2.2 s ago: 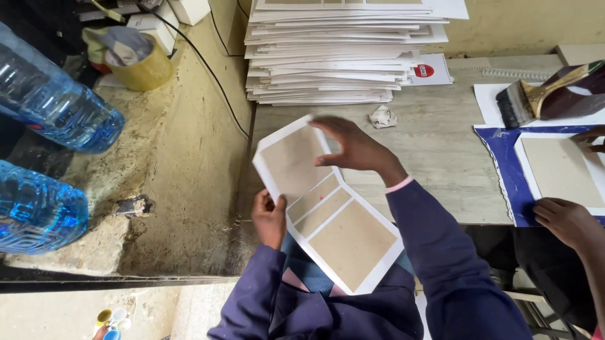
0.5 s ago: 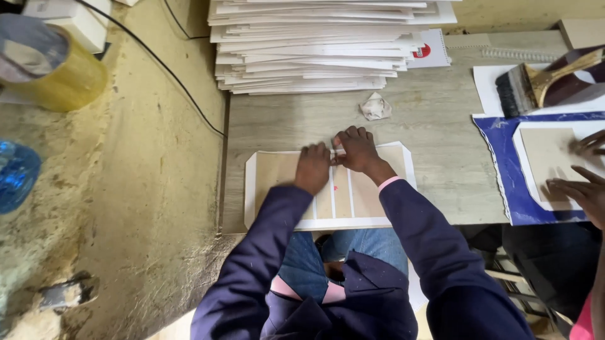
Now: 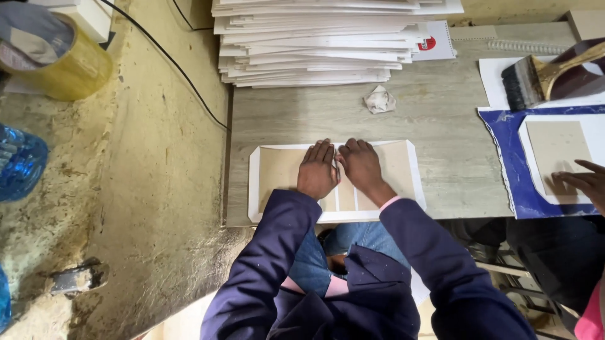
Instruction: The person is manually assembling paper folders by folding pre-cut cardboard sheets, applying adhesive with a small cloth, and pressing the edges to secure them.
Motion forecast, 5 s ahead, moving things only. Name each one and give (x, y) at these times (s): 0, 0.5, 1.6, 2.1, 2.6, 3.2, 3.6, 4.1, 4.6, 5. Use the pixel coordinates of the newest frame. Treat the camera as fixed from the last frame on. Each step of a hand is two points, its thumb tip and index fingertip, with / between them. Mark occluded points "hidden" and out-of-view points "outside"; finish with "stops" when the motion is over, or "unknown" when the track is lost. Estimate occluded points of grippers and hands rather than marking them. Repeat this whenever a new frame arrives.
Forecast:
white paper folder cover with brown cardboard panels: (337, 181) (336, 182) (338, 183) (339, 183) (340, 185) (322, 238) (344, 220) (351, 221) stops
small crumpled white cloth: (379, 99) (379, 99) (330, 149) (338, 146) (284, 144) (301, 96) stops
left hand: (333, 165)/(333, 146) (314, 161)/(311, 137) (285, 156)/(286, 147) (288, 156)/(287, 148) (301, 166)/(298, 170) (264, 214)/(258, 204) (277, 168)/(282, 166) (302, 132)/(310, 128) (308, 140)/(311, 135) (308, 145)/(311, 139)
right hand: (339, 159)/(342, 152) (342, 156)/(364, 144) (322, 156)/(321, 154) (333, 146)/(334, 145) (277, 148)/(275, 146) (363, 200)/(354, 197) (374, 157)/(375, 165) (384, 166)/(378, 167) (381, 143)/(383, 136) (396, 147)/(391, 146)

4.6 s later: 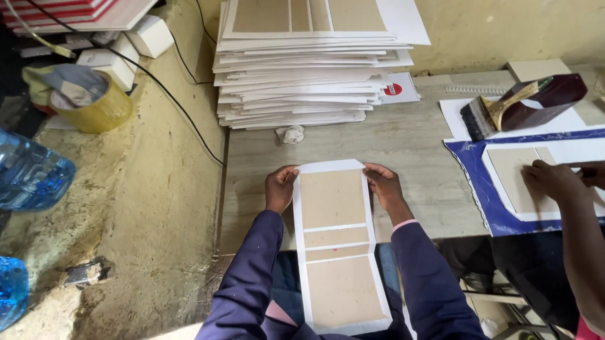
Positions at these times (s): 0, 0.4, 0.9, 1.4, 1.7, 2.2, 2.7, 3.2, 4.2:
small crumpled white cloth: (290, 134) (290, 134) (290, 134) (290, 134) (290, 134) (290, 134) (290, 134) (290, 134) (366, 147)
left hand: (296, 170)/(299, 166) (296, 174)/(299, 169) (292, 181)/(295, 176) (285, 195)/(288, 192) (284, 192)/(288, 190) (281, 175)/(285, 173) (298, 197)/(301, 192) (300, 189)/(303, 181) (298, 192)/(301, 184)
right hand: (362, 170)/(364, 165) (375, 173)/(370, 172) (370, 173)/(368, 177) (378, 172)/(375, 177) (382, 169)/(377, 172) (350, 166)/(347, 163) (308, 188)/(312, 168) (313, 185)/(331, 165) (381, 164)/(367, 154)

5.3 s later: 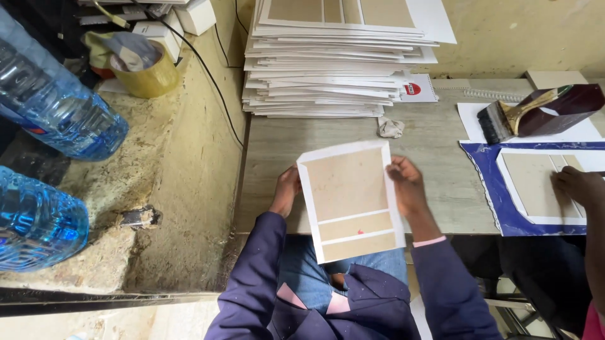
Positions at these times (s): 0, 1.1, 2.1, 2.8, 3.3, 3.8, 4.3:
left hand: (301, 166)/(306, 171) (306, 161)/(310, 157) (308, 172)/(311, 165) (311, 171)/(319, 169) (311, 173)/(316, 167) (324, 178)/(325, 167) (325, 181)/(328, 163)
right hand: (387, 166)/(386, 161) (380, 164)/(377, 159) (388, 168)/(384, 169) (389, 167)/(380, 167) (323, 181)/(329, 166) (330, 181)/(329, 176) (334, 181)/(357, 171)

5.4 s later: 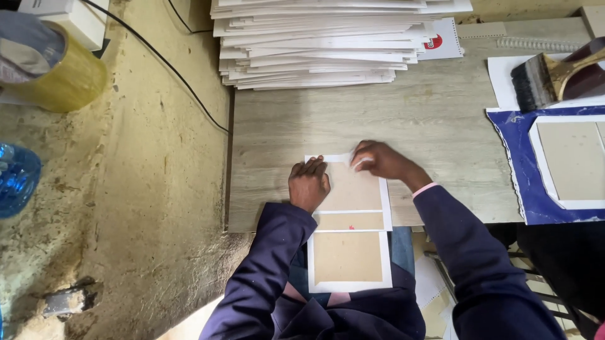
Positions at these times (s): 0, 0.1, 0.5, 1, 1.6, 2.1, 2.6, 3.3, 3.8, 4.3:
white paper folder cover with brown cardboard panels: (350, 227) (350, 226) (349, 226) (349, 226) (366, 234) (263, 80) (341, 162) (340, 160) (340, 158) (339, 149)
small crumpled white cloth: (361, 161) (360, 144) (313, 151) (414, 151) (412, 151) (410, 153) (436, 161) (345, 121) (342, 164) (335, 174)
left hand: (321, 171)/(327, 165) (322, 171)/(327, 165) (322, 176)/(324, 175) (295, 215)/(302, 214) (348, 236)/(343, 225) (320, 192)/(282, 138) (328, 176)/(319, 159) (324, 162)/(312, 147) (324, 161)/(313, 146) (309, 161)/(299, 143)
right hand: (355, 170)/(353, 167) (358, 149)/(356, 148) (311, 158)/(312, 159) (411, 159)/(411, 155) (408, 161)/(410, 155) (407, 161)/(410, 155) (433, 165)/(435, 162) (344, 125)/(343, 123) (345, 169)/(343, 171) (339, 181)/(336, 181)

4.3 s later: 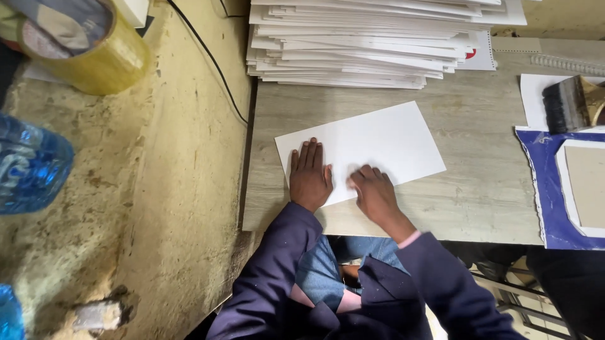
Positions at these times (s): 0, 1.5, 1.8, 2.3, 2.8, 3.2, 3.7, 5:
white paper folder cover with brown cardboard panels: (360, 155) (358, 165) (363, 164) (356, 198) stops
small crumpled white cloth: (354, 179) (424, 156) (367, 174) (346, 178) (428, 199) (420, 224) (429, 165) (335, 212)
left hand: (330, 165)/(320, 145) (332, 172)/(324, 151) (338, 177)/(326, 152) (328, 208)/(321, 178) (329, 204)/(318, 180) (366, 207)/(348, 180) (352, 233)/(352, 215) (315, 206)/(307, 185)
right hand: (357, 187)/(354, 187) (426, 161)/(426, 160) (368, 182)/(367, 184) (347, 186)/(344, 185) (429, 203)/(429, 201) (420, 231)/(416, 225) (431, 169)/(428, 164) (333, 222)/(332, 223)

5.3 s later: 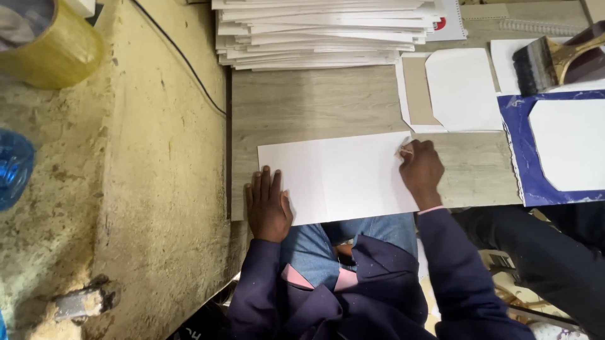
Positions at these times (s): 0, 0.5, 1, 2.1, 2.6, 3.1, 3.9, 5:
white paper folder cover with brown cardboard panels: (338, 178) (340, 179) (343, 178) (339, 159) (341, 159) (343, 165) (343, 185) hidden
small crumpled white cloth: (405, 150) (392, 176) (312, 157) (313, 157) (423, 171) (254, 232) (257, 212) (296, 175)
left hand: (286, 191)/(278, 172) (286, 191)/(278, 171) (286, 191)/(277, 170) (288, 178)/(276, 158) (297, 185)/(283, 163) (249, 228)/(243, 211) (253, 206)/(248, 192) (297, 184)/(293, 166)
right hand: (407, 153)/(410, 150) (393, 180)/(390, 178) (309, 160)/(309, 160) (310, 163)/(311, 163) (419, 170)/(424, 168) (305, 224)/(304, 184) (320, 221)/(313, 208) unknown

